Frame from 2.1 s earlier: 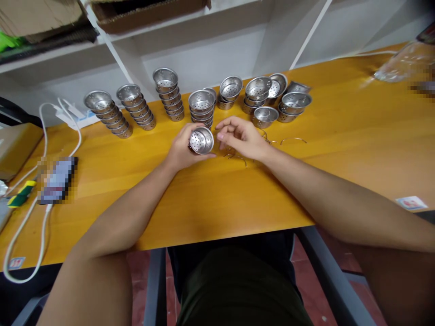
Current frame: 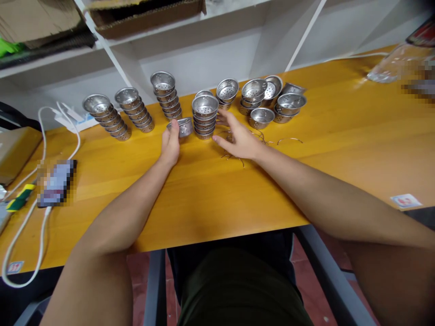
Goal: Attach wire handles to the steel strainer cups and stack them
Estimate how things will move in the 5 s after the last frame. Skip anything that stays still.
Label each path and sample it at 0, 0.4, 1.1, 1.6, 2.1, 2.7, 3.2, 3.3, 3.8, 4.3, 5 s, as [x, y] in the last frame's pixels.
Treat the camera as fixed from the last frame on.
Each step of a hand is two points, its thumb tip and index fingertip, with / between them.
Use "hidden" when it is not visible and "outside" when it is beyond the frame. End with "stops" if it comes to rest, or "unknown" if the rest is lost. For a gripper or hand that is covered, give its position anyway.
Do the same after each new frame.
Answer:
steel strainer cup with wire handle: [182, 128] [170, 103] [192, 110] [192, 110] [173, 104] [151, 103] stops
stack of steel strainer cups: [205, 118] [196, 125] [197, 131] [197, 129] [179, 120] [159, 116] stops
steel strainer cup: [254, 91] [254, 91] [254, 91] [254, 91] [254, 91] [254, 91] [254, 91] [254, 91] [256, 92] [223, 114] [210, 121]
steel strainer cup: [248, 106] [248, 106] [248, 106] [248, 106] [248, 106] [248, 106] [248, 106] [248, 106] [248, 106] [215, 125] [193, 135]
left hand: [169, 121]/[188, 121] [169, 108]/[164, 97] [192, 120]/[187, 100] [195, 120]/[187, 96] [191, 134]/[177, 121] [171, 131]/[150, 117] [184, 134]/[147, 102] [187, 133]/[152, 101] [207, 148]/[202, 130] [204, 147]/[199, 124] [204, 146]/[188, 118]
right hand: [211, 142]/[210, 109] [211, 143]/[205, 122] [206, 151]/[199, 110] [205, 146]/[198, 109] [209, 149]/[200, 123] [212, 146]/[204, 136] [226, 127]/[224, 113] [226, 127]/[224, 113] [245, 103]/[254, 102] [224, 130]/[227, 125] [215, 137]/[211, 130]

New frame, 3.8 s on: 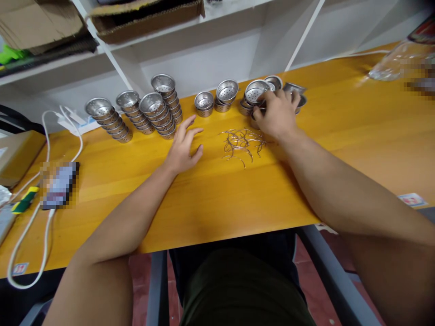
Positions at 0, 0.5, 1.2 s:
steel strainer cup: [256, 92] [224, 115] [210, 123]
steel strainer cup: [248, 107] [216, 126] [193, 136]
left hand: [208, 149]/[203, 131] [205, 148]/[200, 125] [205, 147]/[189, 119]
right hand: [246, 104]/[254, 103] [224, 131]/[228, 125] [215, 138]/[211, 131]

